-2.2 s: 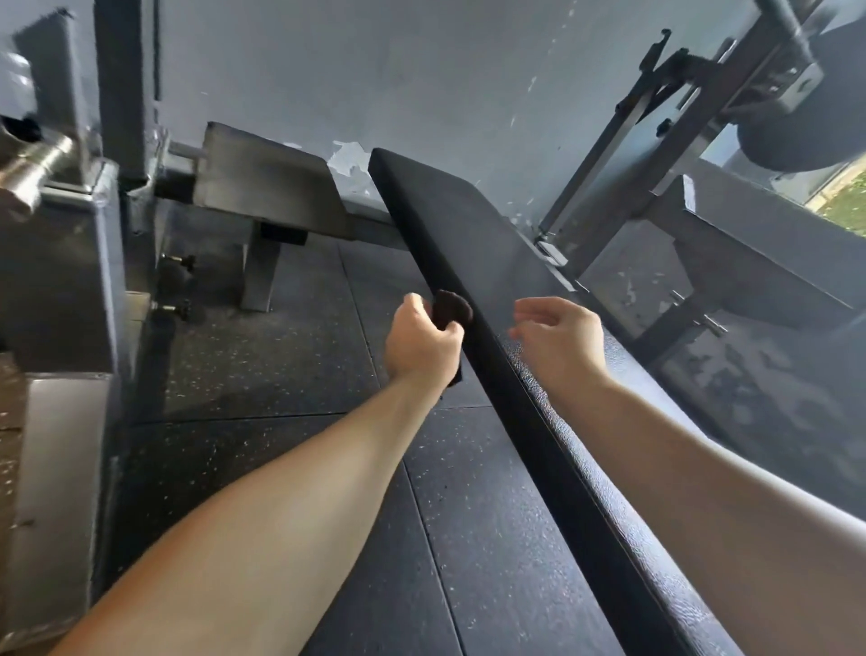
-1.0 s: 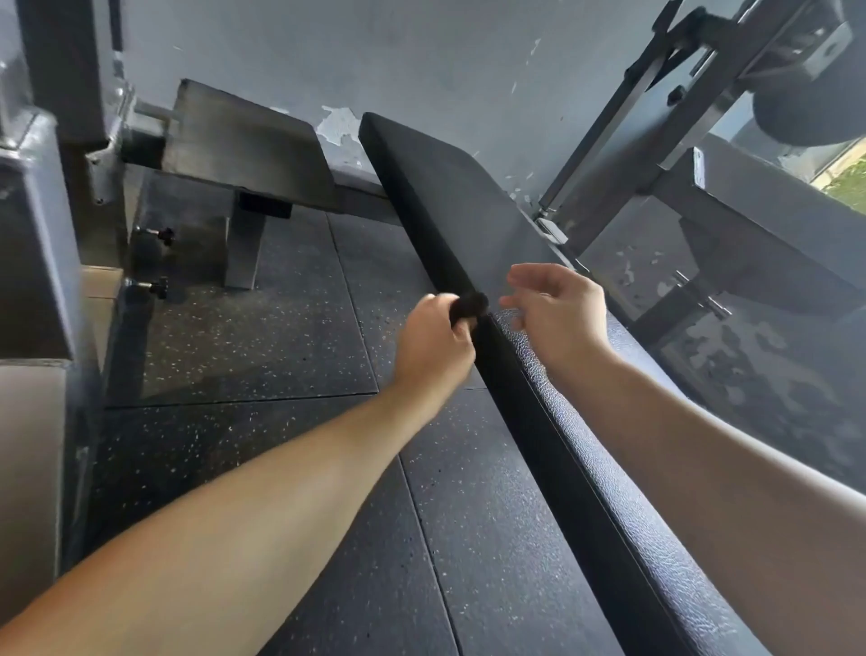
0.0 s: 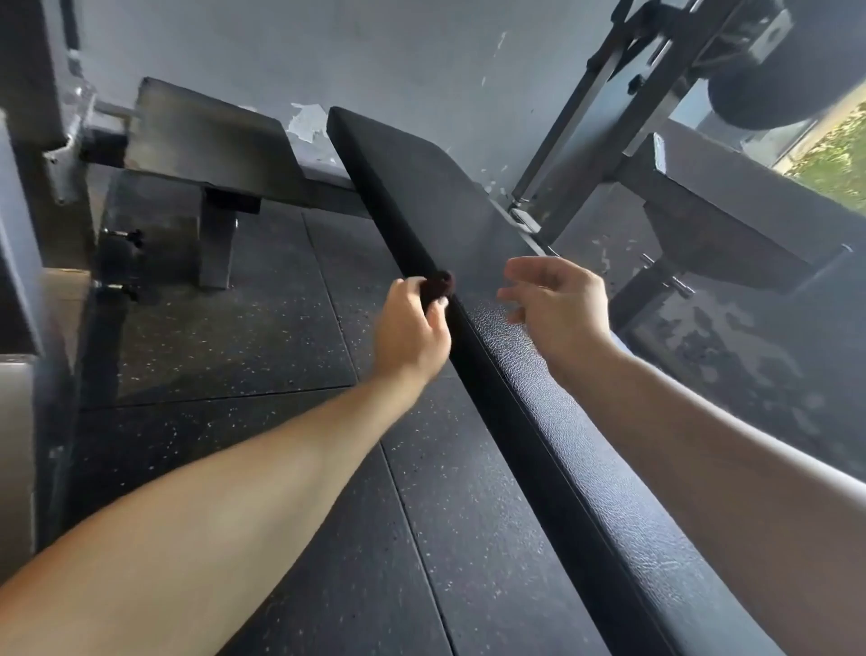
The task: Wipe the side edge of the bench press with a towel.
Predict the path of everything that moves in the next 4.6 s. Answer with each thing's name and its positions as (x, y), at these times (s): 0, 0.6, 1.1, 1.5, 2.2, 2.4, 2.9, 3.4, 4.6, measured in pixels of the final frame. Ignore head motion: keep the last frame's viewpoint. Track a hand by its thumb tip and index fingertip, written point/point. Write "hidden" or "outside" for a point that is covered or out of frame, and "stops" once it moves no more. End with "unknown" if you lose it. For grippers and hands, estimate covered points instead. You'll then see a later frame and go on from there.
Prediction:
small dark brown towel: (436, 288) (432, 296) (490, 386) (441, 308) (451, 320) (448, 319) (475, 373) (488, 407) (478, 372)
left hand: (436, 301)/(432, 292) (429, 308)/(425, 296) (492, 393)/(491, 383) (436, 316)/(437, 308) (430, 344)/(438, 307) (429, 338)/(438, 306) (456, 382)/(468, 359) (484, 412)/(484, 395) (468, 384)/(477, 370)
right hand: (520, 293)/(508, 268) (520, 311)/(520, 283) (519, 307)/(505, 285) (518, 308)/(507, 281) (584, 395)/(572, 360) (612, 421)/(603, 389) (654, 472)/(656, 450) (682, 510)/(685, 481) (649, 516)/(642, 477)

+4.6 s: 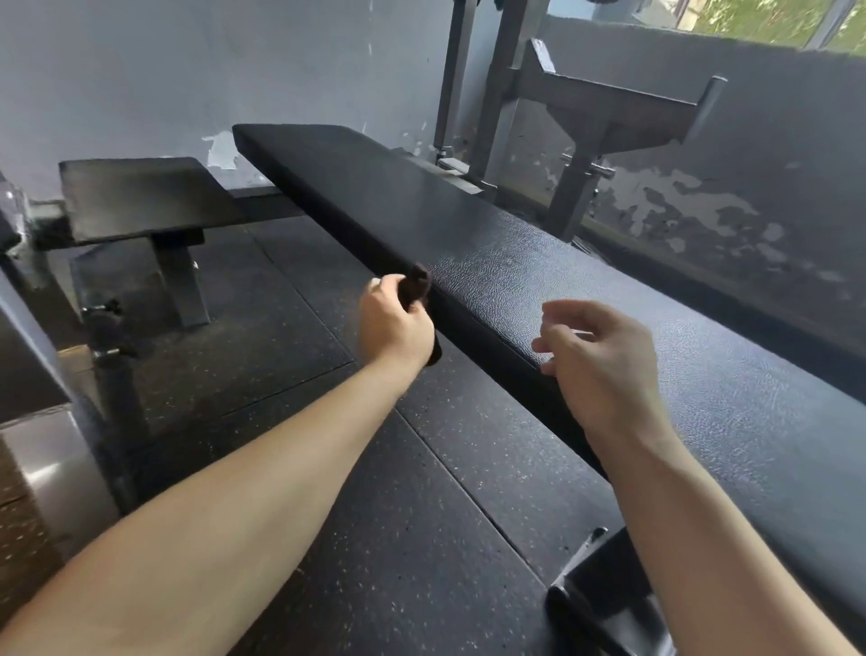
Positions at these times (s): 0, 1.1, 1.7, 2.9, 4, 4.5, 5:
small dark brown towel: (415, 291) (431, 299) (499, 367) (458, 355) (574, 457) (545, 403) (545, 400)
left hand: (410, 302)/(415, 290) (430, 297)/(423, 288) (491, 363)/(495, 349) (450, 349)/(447, 334) (569, 450)/(568, 428) (574, 406)/(556, 384) (581, 405)/(552, 386)
right hand: (547, 331)/(534, 306) (574, 318)/(557, 296) (609, 326)/(592, 298) (691, 368)/(675, 342) (678, 374)/(649, 344) (724, 402)/(698, 368) (630, 341)/(598, 320)

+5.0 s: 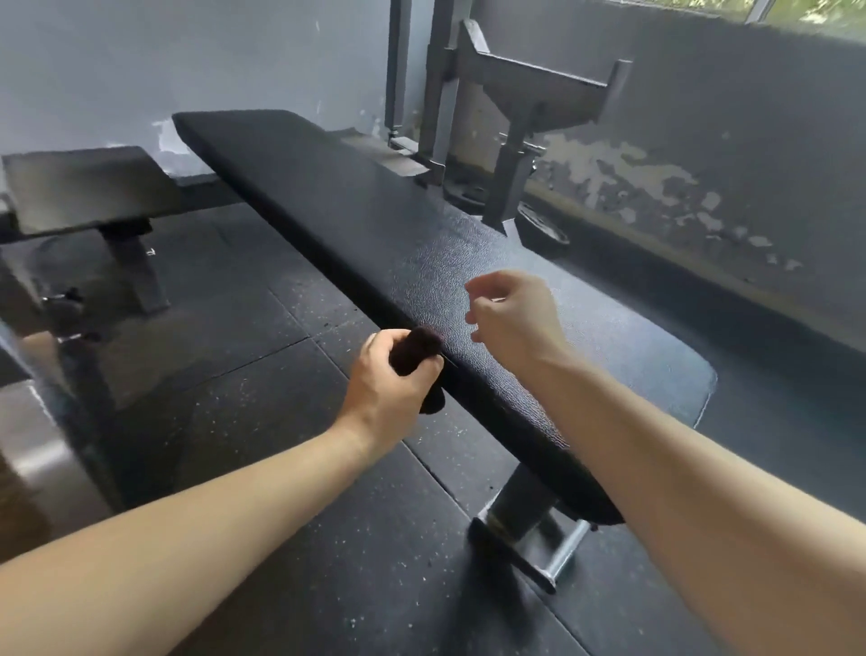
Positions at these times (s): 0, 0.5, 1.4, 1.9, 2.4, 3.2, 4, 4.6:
small dark brown towel: (415, 354) (425, 365) (482, 420) (442, 375) (429, 357) (471, 395) (494, 431) (490, 429)
left hand: (440, 356)/(425, 343) (430, 351)/(424, 346) (485, 424)/(479, 409) (447, 376)/(443, 370) (441, 352)/(422, 344) (481, 394)/(466, 384) (503, 418)/(490, 416) (502, 423)/(485, 415)
right hand: (480, 305)/(457, 289) (504, 310)/(480, 292) (580, 399)/(564, 374) (574, 403)/(560, 385) (573, 405)/(560, 385) (620, 416)/(607, 394) (699, 435)/(682, 406) (703, 447)/(686, 417)

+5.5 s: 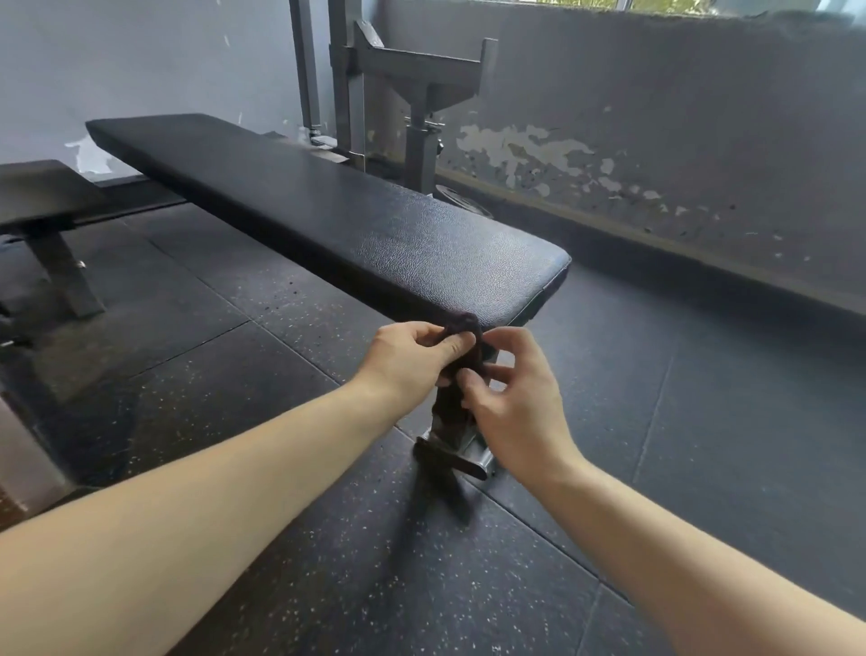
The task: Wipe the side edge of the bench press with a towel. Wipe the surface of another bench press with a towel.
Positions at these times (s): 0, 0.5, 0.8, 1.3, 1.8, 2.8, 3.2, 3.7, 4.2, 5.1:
small dark brown towel: (461, 357) (453, 346) (549, 369) (463, 363) (472, 362) (497, 391) (453, 409) outside hidden hidden
left hand: (470, 337)/(465, 345) (405, 326)/(411, 336) (408, 324)/(415, 332) (405, 321)/(410, 328) (403, 327)/(405, 338) (438, 389)/(445, 395) (427, 370)/(430, 389) outside unknown
right hand: (463, 371)/(481, 339) (450, 368)/(456, 342) (545, 364)/(556, 356) (462, 355)/(480, 350) (462, 355)/(486, 361) (508, 367)/(521, 375) (472, 389)/(465, 381) outside unknown

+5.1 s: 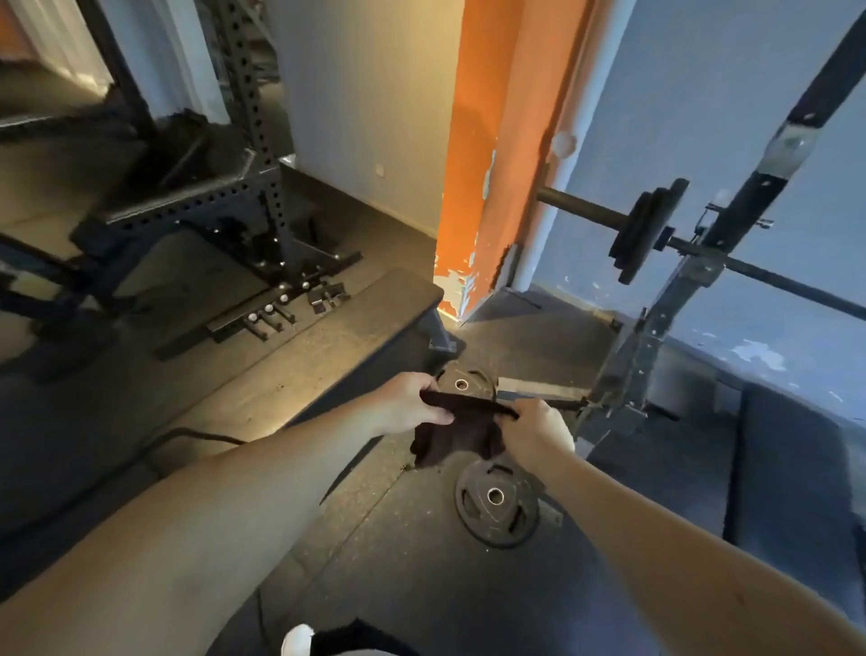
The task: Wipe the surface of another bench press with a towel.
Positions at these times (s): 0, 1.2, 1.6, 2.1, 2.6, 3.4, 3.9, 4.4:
small dark brown towel: (461, 426) (403, 280) (406, 257) (408, 248) (420, 273) (413, 290) (415, 297) (420, 293)
left hand: (449, 416)/(436, 408) (390, 261)/(391, 266) (389, 248)/(392, 248) (393, 238)/(396, 239) (377, 258)/(381, 259) (400, 312)/(397, 303) stops
right hand: (498, 414)/(494, 419) (411, 268)/(405, 269) (411, 247)/(410, 251) (412, 239)/(409, 240) (418, 262)/(416, 264) (414, 296)/(409, 290) (418, 304)/(410, 300) (418, 304)/(411, 300)

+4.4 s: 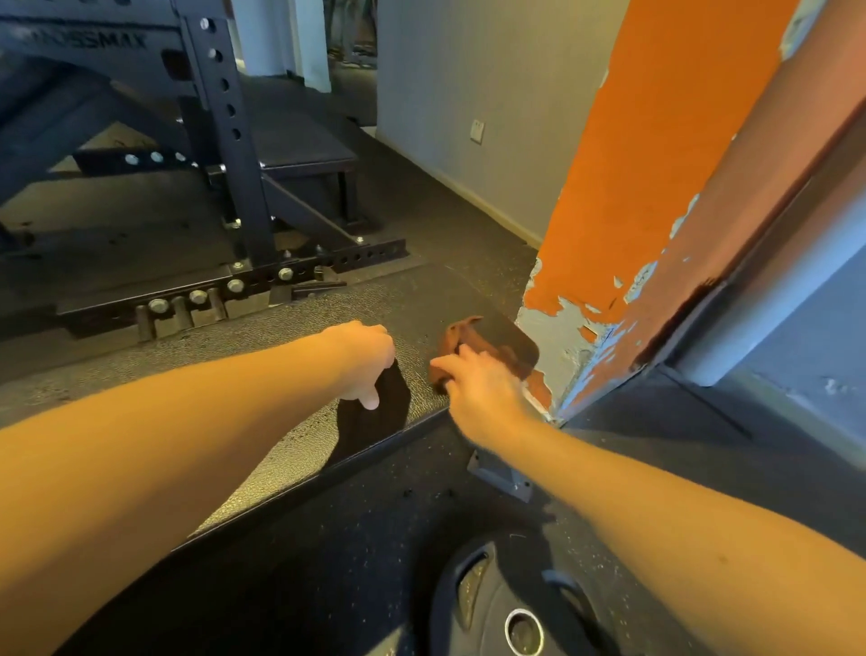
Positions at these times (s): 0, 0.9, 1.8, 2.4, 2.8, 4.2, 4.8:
small dark brown towel: (464, 348) (441, 346) (477, 299) (442, 295) (394, 306) (420, 262) (427, 276)
left hand: (376, 401)/(380, 365) (372, 390)/(386, 361) (345, 372)/(346, 339) (346, 373)/(346, 341) (345, 374)/(345, 343) (346, 372)/(346, 339) (311, 359)/(300, 358)
right hand: (448, 379)/(433, 362) (450, 362)/(430, 349) (472, 318)/(459, 305) (447, 316)/(435, 301) (388, 333)/(371, 320) (423, 267)/(424, 263) (420, 295)/(409, 284)

